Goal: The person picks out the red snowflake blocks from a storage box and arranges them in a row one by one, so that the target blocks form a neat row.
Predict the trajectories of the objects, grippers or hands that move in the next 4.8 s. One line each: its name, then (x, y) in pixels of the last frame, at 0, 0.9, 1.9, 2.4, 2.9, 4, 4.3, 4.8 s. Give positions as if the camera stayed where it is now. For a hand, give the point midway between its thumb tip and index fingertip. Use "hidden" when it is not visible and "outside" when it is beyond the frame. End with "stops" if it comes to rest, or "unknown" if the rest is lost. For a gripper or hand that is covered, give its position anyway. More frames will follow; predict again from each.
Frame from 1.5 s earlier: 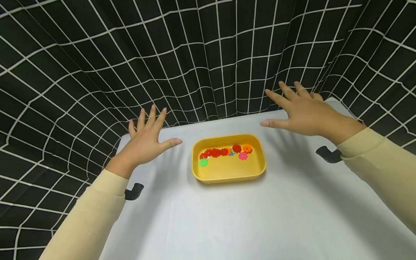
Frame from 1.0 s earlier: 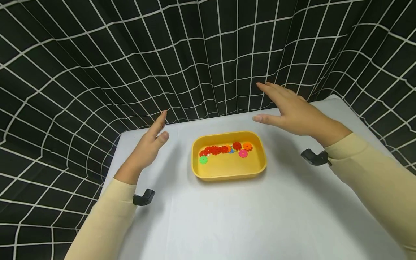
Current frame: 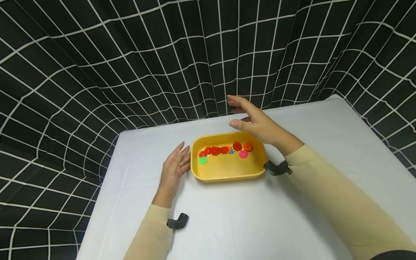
red snowflake block: (203, 154) (203, 154) (203, 154) (202, 157) (202, 157) (202, 163) (204, 159) (203, 152)
left hand: (186, 147) (196, 156) stops
right hand: (231, 108) (206, 127) (204, 152) (207, 156) (204, 157) (205, 165) (206, 161) (205, 152)

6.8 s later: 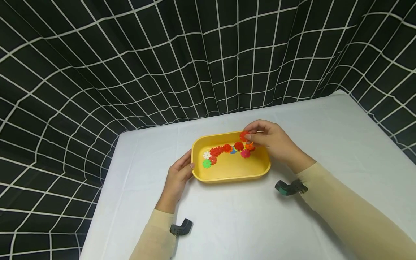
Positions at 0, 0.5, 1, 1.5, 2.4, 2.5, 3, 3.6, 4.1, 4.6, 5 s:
red snowflake block: (244, 136) (263, 136) (276, 138) (277, 145) stops
right hand: (249, 135) (267, 132) (281, 135) (282, 140) (280, 144) (280, 144) (288, 131) (289, 127) (286, 125) (268, 132) (241, 143)

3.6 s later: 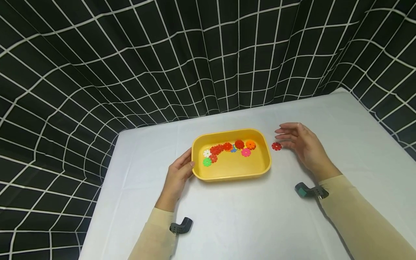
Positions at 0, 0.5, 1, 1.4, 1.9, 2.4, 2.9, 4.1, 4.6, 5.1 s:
right hand: (290, 126) (287, 124) (269, 131) (242, 141) (218, 143) (213, 151) (215, 158) (217, 160) (217, 160) (218, 155)

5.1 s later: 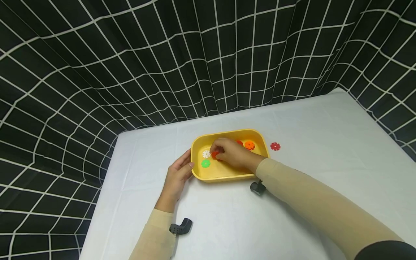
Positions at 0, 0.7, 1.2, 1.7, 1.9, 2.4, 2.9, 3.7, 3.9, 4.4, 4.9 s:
red snowflake block: (215, 155) (215, 147) (221, 141) (234, 137) (239, 138) (260, 134) (276, 134) (284, 144) stops
right hand: (217, 156) (218, 145) (225, 139) (239, 136) (244, 136) (263, 133) (280, 132) (289, 140) stops

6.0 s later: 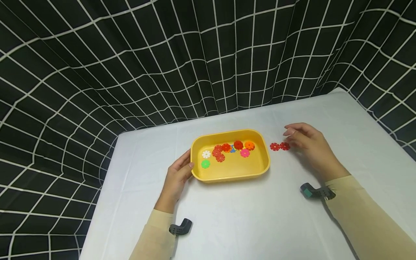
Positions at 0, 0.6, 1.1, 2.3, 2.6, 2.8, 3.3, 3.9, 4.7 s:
red snowflake block: (238, 145) (238, 145) (238, 145) (238, 145) (238, 146) (237, 147) (236, 143) (234, 142) (233, 138)
right hand: (290, 129) (277, 126) (256, 129) (233, 141) (237, 146) (240, 147) (239, 144) (237, 141) (238, 137)

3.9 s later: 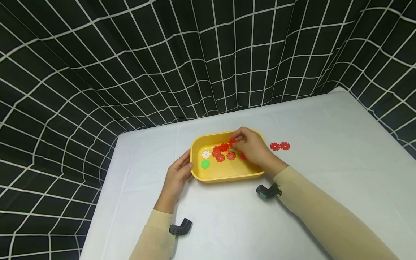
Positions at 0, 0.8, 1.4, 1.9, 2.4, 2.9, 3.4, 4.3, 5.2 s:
red snowflake block: (233, 142) (233, 138) (251, 134) (266, 138) (284, 135) (294, 141) (295, 145) stops
right hand: (236, 141) (237, 137) (255, 132) (270, 135) (289, 132) (300, 137) (301, 141) (300, 140) (299, 132)

